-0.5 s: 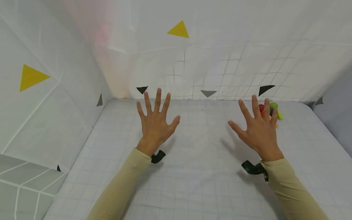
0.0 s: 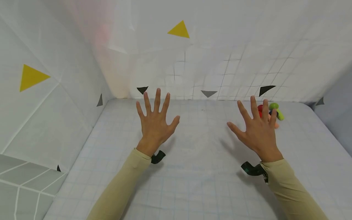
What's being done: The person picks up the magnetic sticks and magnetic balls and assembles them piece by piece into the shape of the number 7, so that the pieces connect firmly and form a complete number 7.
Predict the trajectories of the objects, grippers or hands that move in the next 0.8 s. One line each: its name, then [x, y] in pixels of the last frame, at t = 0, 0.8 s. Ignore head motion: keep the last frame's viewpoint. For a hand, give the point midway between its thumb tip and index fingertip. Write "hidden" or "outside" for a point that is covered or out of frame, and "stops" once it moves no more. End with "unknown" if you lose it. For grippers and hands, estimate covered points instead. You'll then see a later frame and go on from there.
left hand: [177, 105] [182, 111]

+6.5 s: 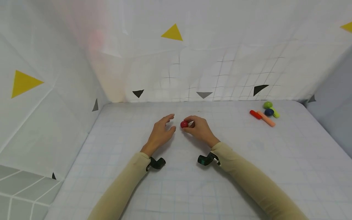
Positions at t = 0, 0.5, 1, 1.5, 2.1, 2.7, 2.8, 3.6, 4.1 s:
red magnetic ball: [184, 125] [184, 126] [181, 124] [176, 123] stops
left hand: [178, 120] [184, 123] [186, 124] [181, 122] stops
right hand: [188, 125] [189, 125] [197, 127] [202, 128] [211, 121] [221, 115] [224, 114] [249, 111] [265, 106]

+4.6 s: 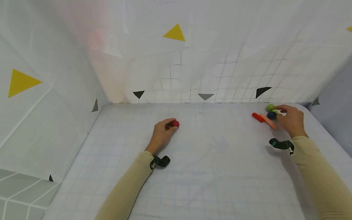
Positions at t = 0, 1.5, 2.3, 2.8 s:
short yellow-green magnetic stick: [277, 113] [279, 114] [269, 106] [257, 104]

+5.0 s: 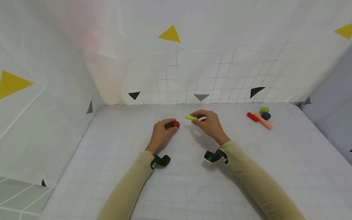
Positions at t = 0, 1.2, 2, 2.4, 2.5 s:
short yellow-green magnetic stick: [191, 118] [184, 126] stops
right hand: [195, 118] [188, 125] [199, 123] [208, 120] [210, 119]

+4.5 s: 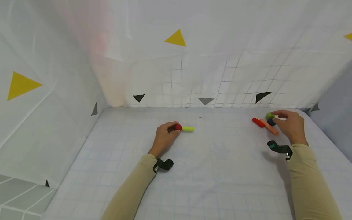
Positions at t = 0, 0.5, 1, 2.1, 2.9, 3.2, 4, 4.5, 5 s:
dark blue magnetic ball: [271, 122] [272, 122] [272, 121] [270, 114] [257, 113] [251, 114] [231, 118] [223, 121] [215, 123]

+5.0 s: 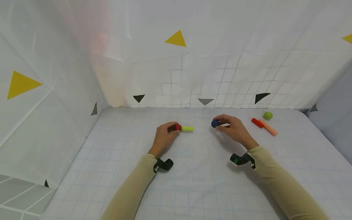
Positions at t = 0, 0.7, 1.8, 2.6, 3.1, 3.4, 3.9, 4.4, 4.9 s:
dark blue magnetic ball: [215, 123] [205, 127] [198, 128] stops
right hand: [219, 124] [209, 127] [201, 129] [206, 127] [215, 125] [221, 123] [240, 120] [259, 120] [265, 122]

